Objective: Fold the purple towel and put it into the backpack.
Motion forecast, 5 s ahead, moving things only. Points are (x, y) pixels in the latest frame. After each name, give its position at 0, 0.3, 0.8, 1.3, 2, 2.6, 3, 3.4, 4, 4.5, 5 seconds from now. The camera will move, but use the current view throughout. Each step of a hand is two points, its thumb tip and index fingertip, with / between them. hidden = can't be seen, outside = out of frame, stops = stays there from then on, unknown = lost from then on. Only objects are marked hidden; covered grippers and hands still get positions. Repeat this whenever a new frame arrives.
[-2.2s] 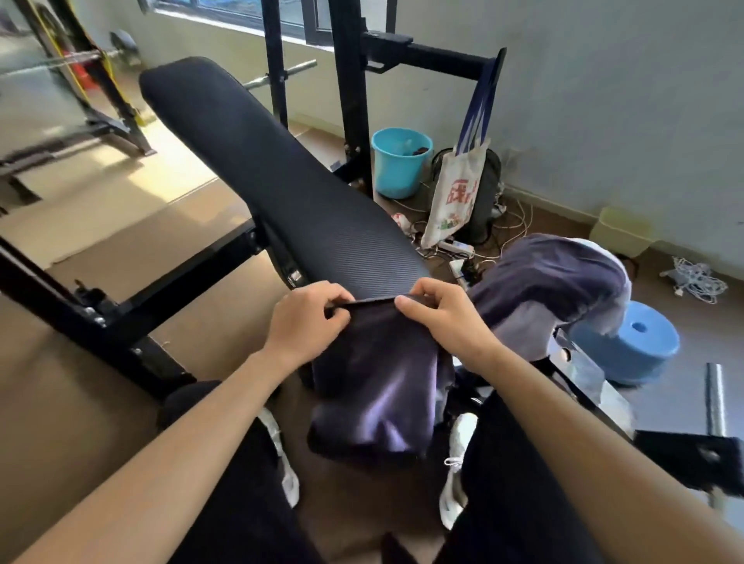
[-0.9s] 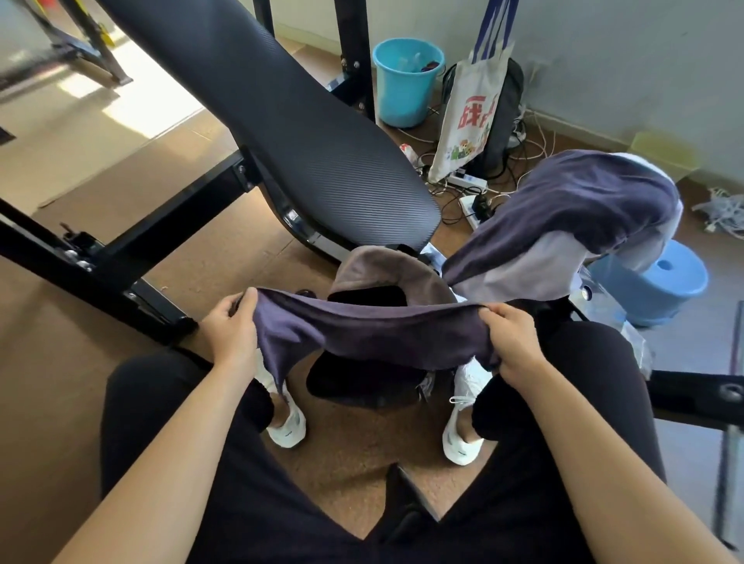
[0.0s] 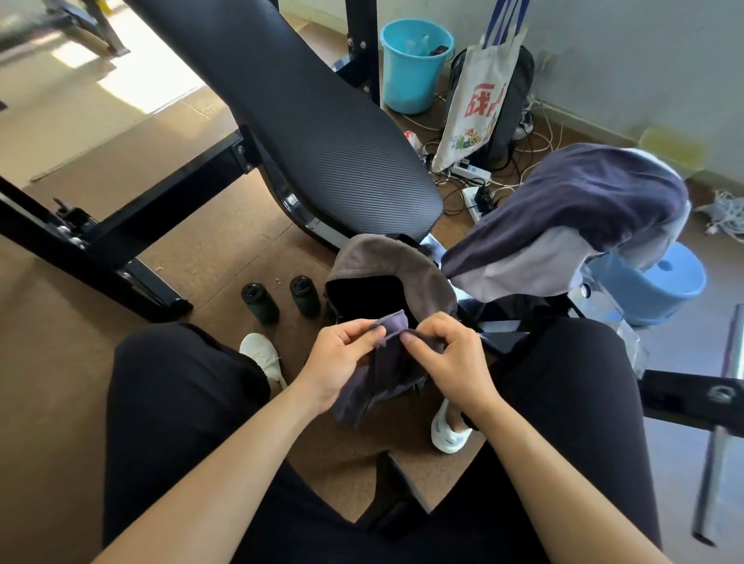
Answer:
purple towel: (381, 366) (393, 365) (379, 369) (409, 346) (432, 330) (411, 288) (381, 300) (380, 320) (389, 339) (407, 346) (404, 324)
left hand: (380, 330)/(394, 323) (390, 336)/(405, 326) (386, 332)/(400, 322) (372, 338)/(371, 339) (381, 360)/(383, 364) (302, 256)/(307, 240) (284, 260)/(289, 259) (298, 273)/(303, 279) (391, 325)/(386, 323) (393, 336)/(399, 317) (374, 338)/(374, 335)
right hand: (404, 336)/(417, 350) (414, 318)/(436, 343) (395, 344)/(387, 321) (423, 312)/(420, 315) (465, 283)/(464, 275) (521, 262)/(516, 266) (478, 277)/(471, 293) (470, 279)/(466, 295) (411, 327)/(396, 327) (412, 330)/(394, 292) (434, 279)/(434, 268)

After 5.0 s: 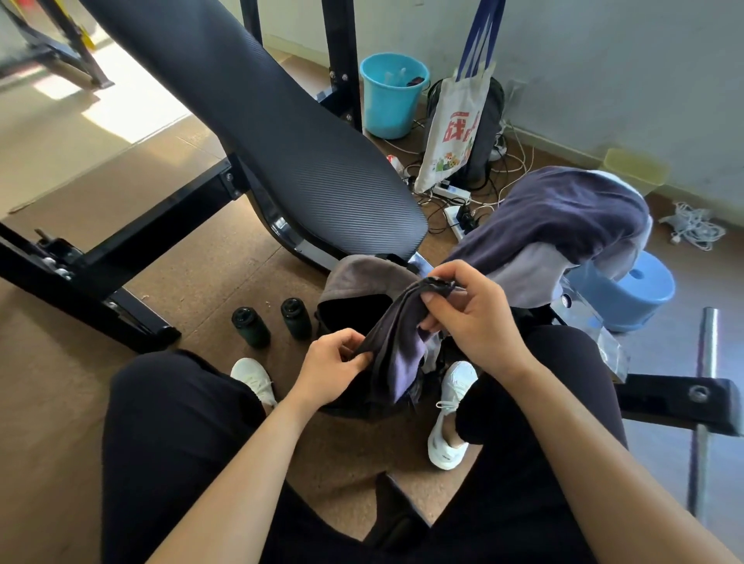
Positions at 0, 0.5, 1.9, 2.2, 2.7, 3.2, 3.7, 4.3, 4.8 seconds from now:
purple towel: (400, 341) (421, 314) (425, 306) (423, 315) (431, 321) (431, 325) (409, 321) (405, 330) (388, 349)
left hand: (370, 356)/(370, 353) (377, 349)/(362, 352) (365, 331)/(370, 331) (360, 344)/(368, 346) (374, 362)/(377, 365) (355, 362)/(367, 361) (317, 343)/(329, 339) (317, 327)/(325, 315) (311, 317)/(312, 303)
right hand: (427, 296)/(427, 286) (456, 255)/(461, 248) (481, 255)/(486, 245) (471, 273)/(475, 262) (487, 274)/(490, 263) (495, 275)/(499, 267) (487, 283)/(488, 276) (489, 287)/(491, 300) (468, 308)/(470, 319)

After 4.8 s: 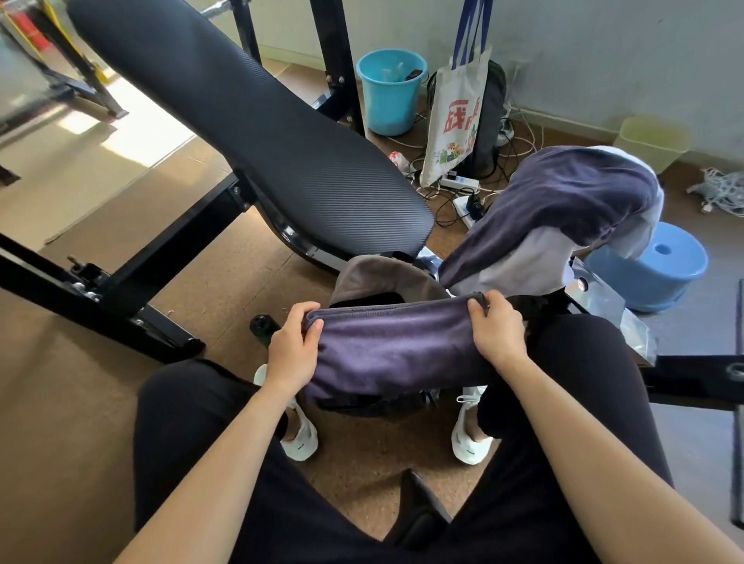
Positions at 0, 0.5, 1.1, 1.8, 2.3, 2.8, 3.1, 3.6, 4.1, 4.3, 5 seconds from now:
purple towel: (395, 347) (398, 365) (397, 358) (391, 344) (399, 344) (408, 337) (416, 337) (396, 364) (350, 326) (379, 327) hidden
left hand: (317, 321)/(318, 307) (392, 344)/(382, 317) (355, 330)/(351, 306) (387, 346)/(368, 321) (396, 358)/(373, 331) (384, 362)/(385, 317) (396, 356)/(402, 343) (415, 390)/(409, 334) (360, 337)/(362, 316) (374, 347)/(386, 332) (387, 362)/(396, 356)
right hand: (474, 300)/(478, 311) (402, 328)/(406, 334) (421, 339)/(404, 323) (403, 353)/(392, 323) (394, 366)/(416, 303) (400, 340)/(403, 311) (425, 324)/(417, 311) (404, 340)/(407, 316) (412, 328)/(400, 294) (433, 310)/(414, 270) (434, 297)/(414, 262)

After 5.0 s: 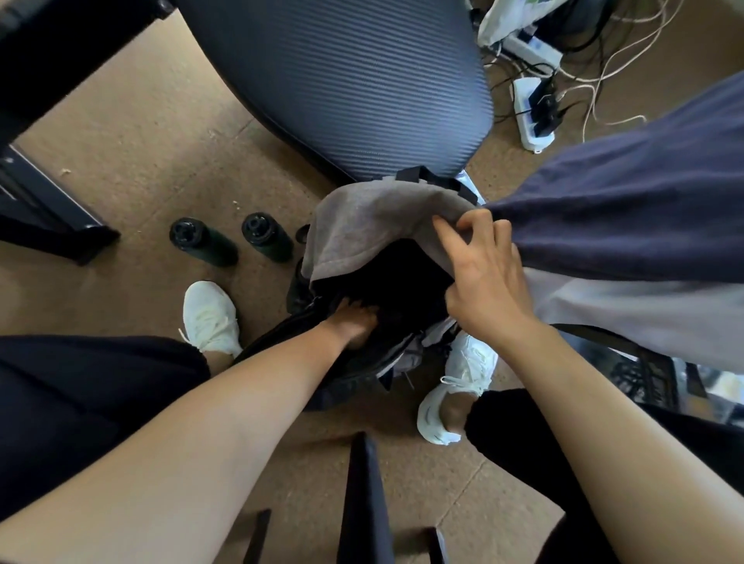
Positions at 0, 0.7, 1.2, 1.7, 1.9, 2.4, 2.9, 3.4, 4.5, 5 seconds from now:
purple towel: (645, 198) (645, 198) (645, 198) (677, 150) (652, 118) (638, 142) (715, 107) (629, 111) (439, 154) (402, 325)
left hand: (363, 326)/(377, 315) (395, 308)/(413, 297) (676, 282)/(709, 243) outside outside outside outside outside outside (375, 478)/(374, 501)
right hand: (462, 281)/(444, 211) (431, 312)/(429, 262) outside outside outside outside outside outside outside (597, 498)/(556, 507)

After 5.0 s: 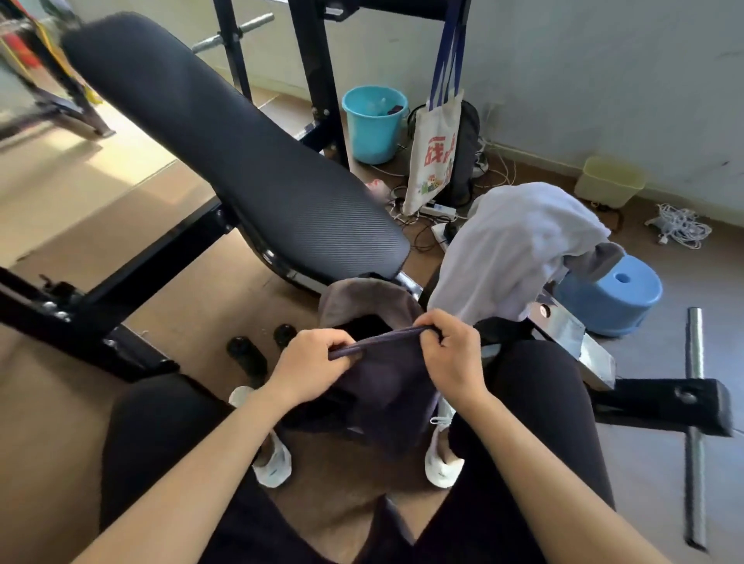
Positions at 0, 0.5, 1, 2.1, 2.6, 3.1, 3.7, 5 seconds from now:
purple towel: (389, 378) (387, 371) (359, 439) (372, 397) (365, 405) (363, 399) (376, 422) (398, 392)
left hand: (358, 354)/(359, 359) (288, 364)/(288, 369) (361, 400)/(348, 396) (371, 381)/(366, 363) (363, 371)/(370, 359) (360, 369)/(371, 361) (366, 379)/(380, 357) (377, 389)/(382, 388)
right hand: (430, 333)/(413, 333) (473, 327)/(464, 311) (367, 395)/(366, 361) (413, 383)/(388, 344) (382, 393)/(372, 375) (381, 395)/(384, 399) (385, 369)/(394, 369) (395, 343)/(389, 338)

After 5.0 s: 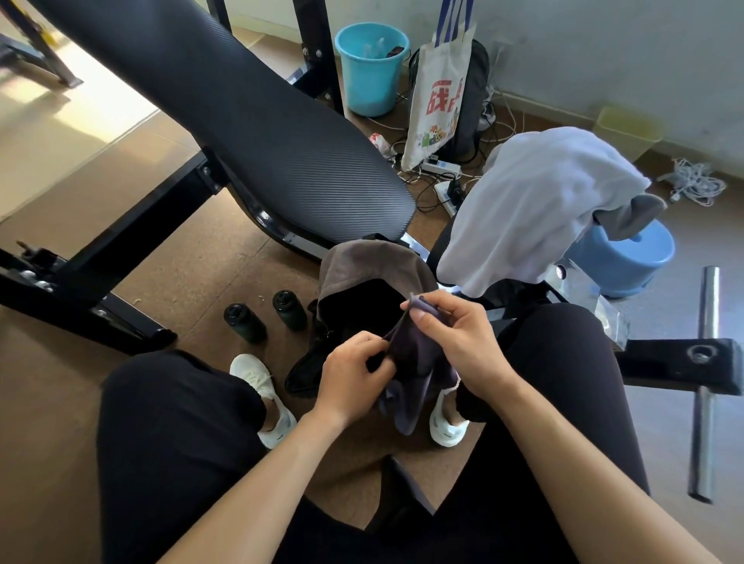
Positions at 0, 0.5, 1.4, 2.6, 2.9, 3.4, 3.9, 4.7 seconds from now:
purple towel: (415, 361) (431, 316) (415, 300) (375, 295) (385, 337) (376, 351) (411, 324) (431, 307)
left hand: (391, 356)/(395, 355) (371, 342)/(381, 328) (307, 306)/(314, 297) (279, 258)/(282, 267) (366, 299)/(364, 301) (371, 325)/(375, 311) (384, 337)/(374, 324) (366, 343)/(367, 349)
right hand: (413, 308)/(406, 303) (465, 249)/(455, 247) (489, 238)/(484, 231) (462, 253)/(471, 267) (397, 286)/(398, 299) (391, 324)/(388, 284) (419, 287)/(417, 286) (489, 267)/(477, 264)

